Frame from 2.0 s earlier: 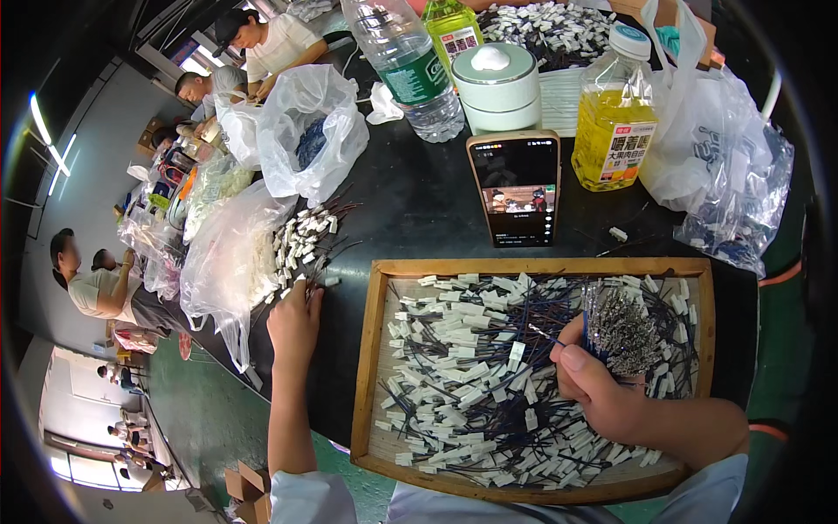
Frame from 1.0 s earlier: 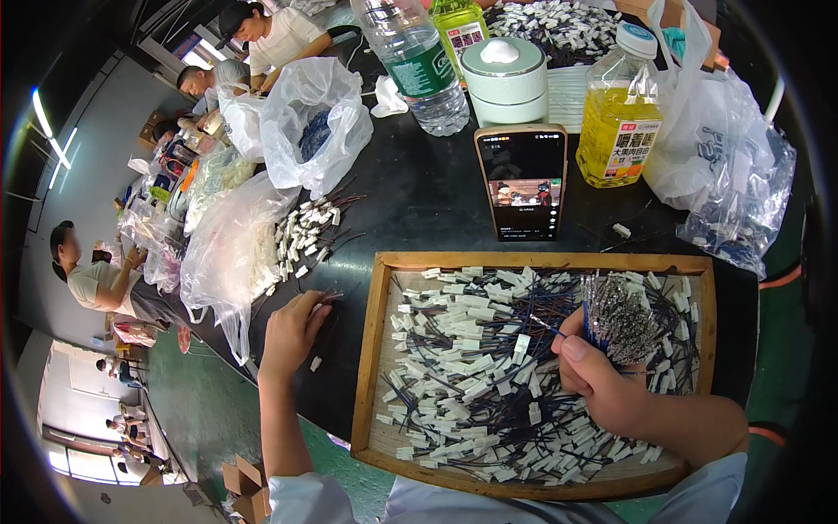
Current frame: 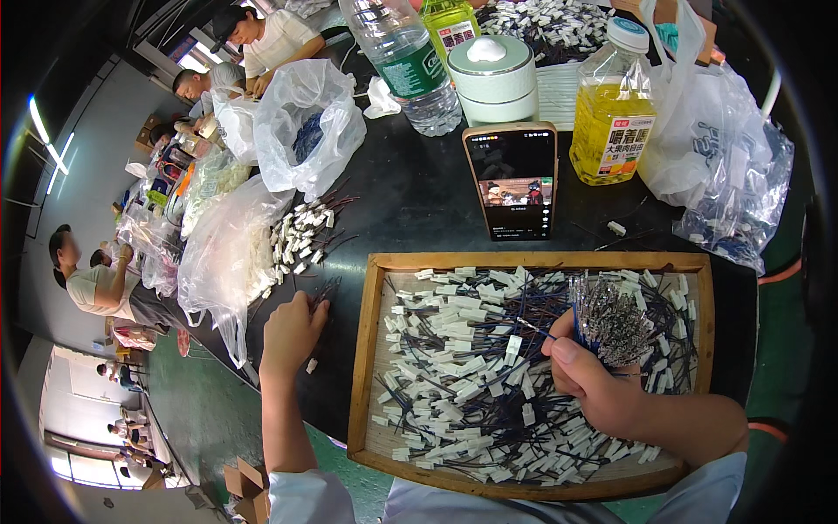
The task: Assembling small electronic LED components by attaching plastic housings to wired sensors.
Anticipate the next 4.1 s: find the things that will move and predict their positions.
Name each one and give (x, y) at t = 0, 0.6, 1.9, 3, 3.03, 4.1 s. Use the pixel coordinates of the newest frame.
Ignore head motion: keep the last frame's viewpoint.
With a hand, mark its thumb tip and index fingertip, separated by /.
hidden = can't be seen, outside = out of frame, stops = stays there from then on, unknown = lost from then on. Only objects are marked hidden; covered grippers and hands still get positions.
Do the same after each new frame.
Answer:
bundle of blue wires with metal tips: (609, 322) (613, 318) (622, 333) (611, 371) (610, 372) (598, 367)
bunch of brown wires with white housings: (316, 300) (252, 320) (321, 357) (291, 355) (291, 352) (378, 294)
left hand: (324, 303)/(307, 315) (263, 316)/(271, 316) (316, 365)/(310, 358) (277, 344)/(292, 336) (277, 341)/(292, 331) (378, 293)/(417, 289)
right hand: (551, 348)/(547, 346) (557, 344)/(551, 348) (564, 350)/(555, 358) (534, 377)/(537, 370) (533, 379)/(536, 372) (536, 384)/(535, 362)

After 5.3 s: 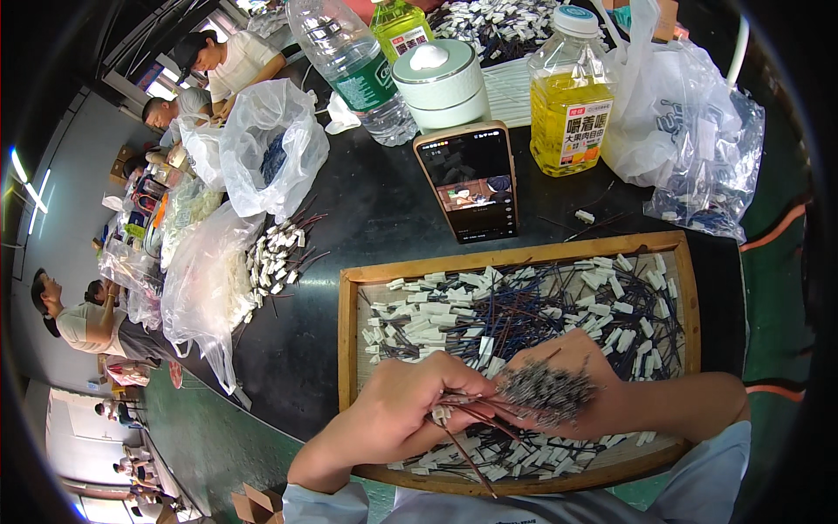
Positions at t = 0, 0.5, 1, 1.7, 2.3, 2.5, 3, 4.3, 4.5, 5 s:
bundle of blue wires with metal tips: (545, 392) (570, 382) (573, 380) (569, 390) (581, 353) (556, 364) (573, 391) (564, 415) (559, 406) (570, 389)
bunch of brown wires with white housings: (452, 409) (348, 315) (380, 337) (424, 389) (365, 358) (330, 327) (417, 364) (475, 404) (480, 398) (418, 375)
left hand: (481, 420)/(479, 386) (369, 308)/(402, 308) (401, 342)/(418, 342) (456, 387)/(443, 368) (403, 348)/(404, 339) (359, 320)/(376, 298) (451, 351)/(450, 296) (449, 379)/(484, 324) (453, 376)/(484, 323) (392, 346)/(413, 283)
right hand: (508, 425)/(496, 397) (519, 407)/(505, 365) (515, 409)/(513, 366) (512, 413)/(507, 371) (517, 382)/(513, 344) (502, 378)/(500, 357) (506, 407)/(514, 370) (515, 427)/(505, 383) (511, 427)/(501, 382) (518, 399)/(519, 370)

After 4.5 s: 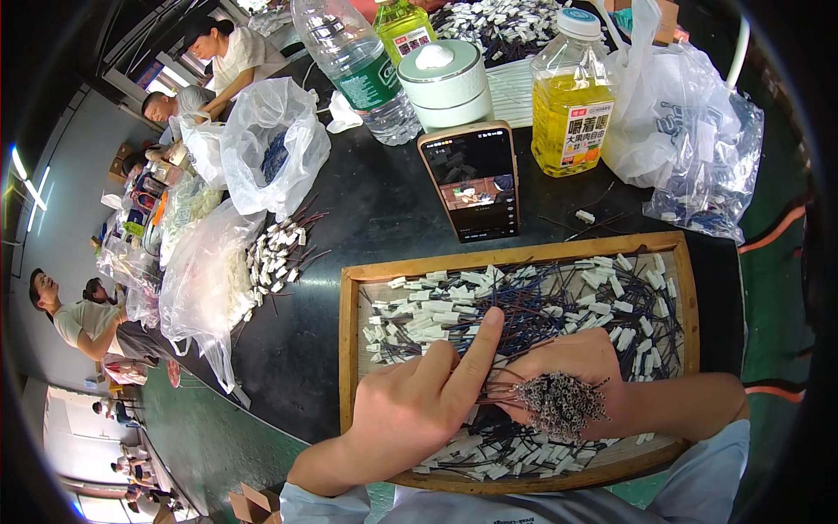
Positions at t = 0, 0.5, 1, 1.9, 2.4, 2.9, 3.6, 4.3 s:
bundle of blue wires with metal tips: (560, 403) (572, 386) (606, 378) (572, 328) (586, 375) (580, 372) (555, 371) (604, 302)
bunch of brown wires with white housings: (482, 396) (420, 373) (360, 283) (372, 306) (401, 355) (416, 372) (432, 387) (363, 329)
left hand: (454, 374)/(486, 321) (394, 344)/(415, 281) (376, 290)/(384, 286) (364, 275)/(386, 275) (424, 353)/(444, 341) (449, 381)/(435, 369) (456, 395)/(458, 369) (347, 300)/(360, 320)
right hand: (513, 425)/(503, 380) (520, 396)/(521, 368) (521, 385)/(522, 356) (520, 347)/(524, 341) (512, 390)/(508, 374) (506, 397)/(516, 377) (501, 397)/(506, 383) (539, 320)/(538, 321)

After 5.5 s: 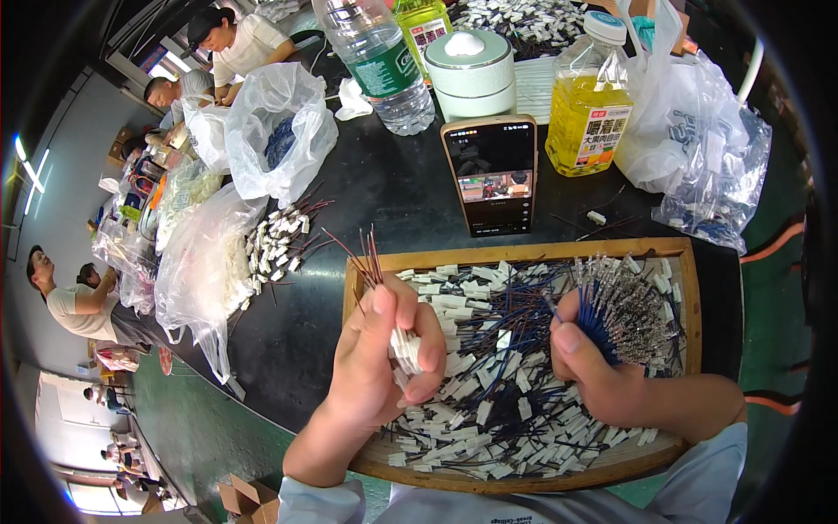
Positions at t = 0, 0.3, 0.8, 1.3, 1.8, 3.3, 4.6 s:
bundle of blue wires with metal tips: (619, 314) (600, 367) (585, 394) (577, 408) (570, 407) (598, 349) (591, 387)
bunch of brown wires with white housings: (397, 327) (413, 342) (428, 374) (460, 411) (463, 410) (401, 337) (386, 317)
left hand: (366, 286)/(398, 317) (399, 318)/(434, 346) (450, 387)/(447, 379) (504, 414)/(478, 406) (506, 418)/(485, 403) (413, 330)/(435, 330) (377, 291)/(418, 308)
right hand: (558, 326)/(553, 339) (523, 377)/(528, 359) (525, 414)/(518, 377) (524, 429)/(515, 395) (524, 425)/(510, 393) (527, 382)/(522, 354) (531, 405)/(530, 366)

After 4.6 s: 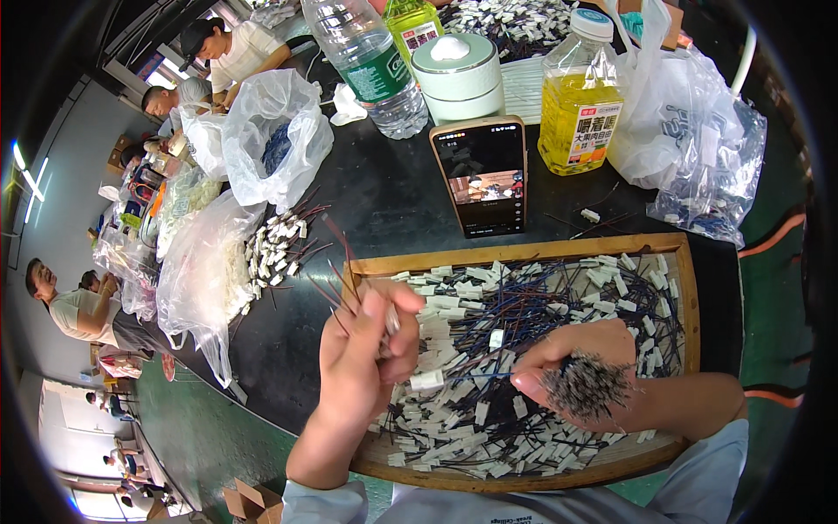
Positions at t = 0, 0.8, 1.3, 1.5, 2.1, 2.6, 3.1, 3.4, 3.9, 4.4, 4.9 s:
bundle of blue wires with metal tips: (585, 385) (585, 376) (592, 384) (587, 394) (581, 358) (585, 364) (581, 396) (570, 400) (576, 397) (551, 413) (580, 371)
bunch of brown wires with white housings: (380, 318) (420, 365) (419, 378) (443, 396) (366, 324) (388, 314) (430, 370) (442, 379) (453, 392) (472, 392) (406, 341)
left hand: (371, 293)/(412, 309) (446, 369)/(480, 344) (449, 379)/(475, 356) (473, 400)/(500, 355) (355, 294)/(376, 315) (359, 292)/(401, 296) (441, 374)/(444, 350) (446, 382)/(440, 356) (473, 402)/(448, 364) (491, 403)/(475, 370) (395, 328)/(403, 321)
right hand: (525, 403)/(524, 365) (524, 386)/(521, 355) (519, 396)/(524, 365) (519, 411)/(512, 375) (513, 382)/(538, 375) (526, 371)/(521, 350) (519, 416)/(519, 374) (516, 419)/(521, 374) (521, 403)/(522, 381) (523, 422)/(512, 384) (522, 390)/(523, 359)

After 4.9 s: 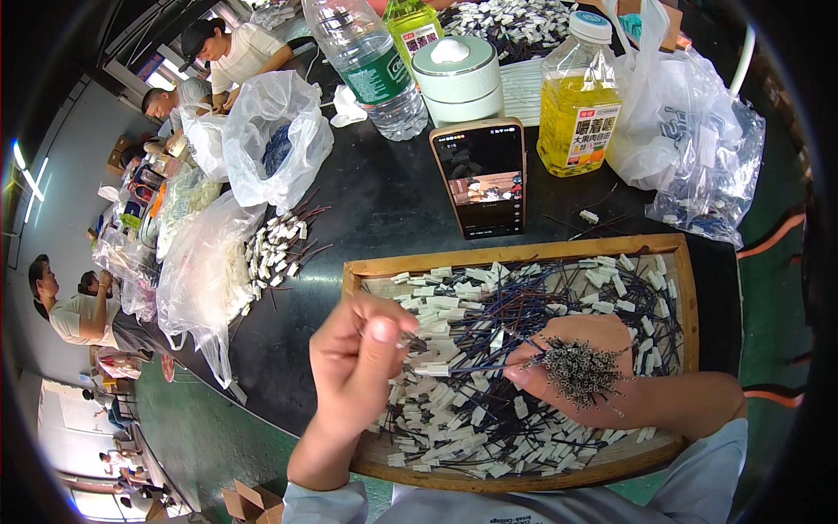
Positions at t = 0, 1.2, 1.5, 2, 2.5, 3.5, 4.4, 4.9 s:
bundle of blue wires with metal tips: (579, 369) (579, 386) (576, 384) (581, 376) (589, 330) (584, 378) (575, 379) (599, 356)
bunch of brown wires with white housings: (406, 341) (419, 376) (430, 375) (410, 377) (356, 328) (417, 359) (472, 389) (363, 329)
left hand: (395, 327)/(403, 321) (443, 370)/(457, 335) (460, 373)/(464, 335) (450, 377)/(446, 347) (343, 300)/(360, 292) (429, 369)/(453, 339) (474, 397)/(481, 356) (330, 308)/(382, 324)
right hand: (521, 389)/(522, 358) (521, 400)/(518, 359) (521, 389)/(526, 367) (529, 398)/(522, 361) (535, 347)/(537, 325) (514, 397)/(514, 367) (519, 399)/(511, 377) (525, 363)/(531, 348)

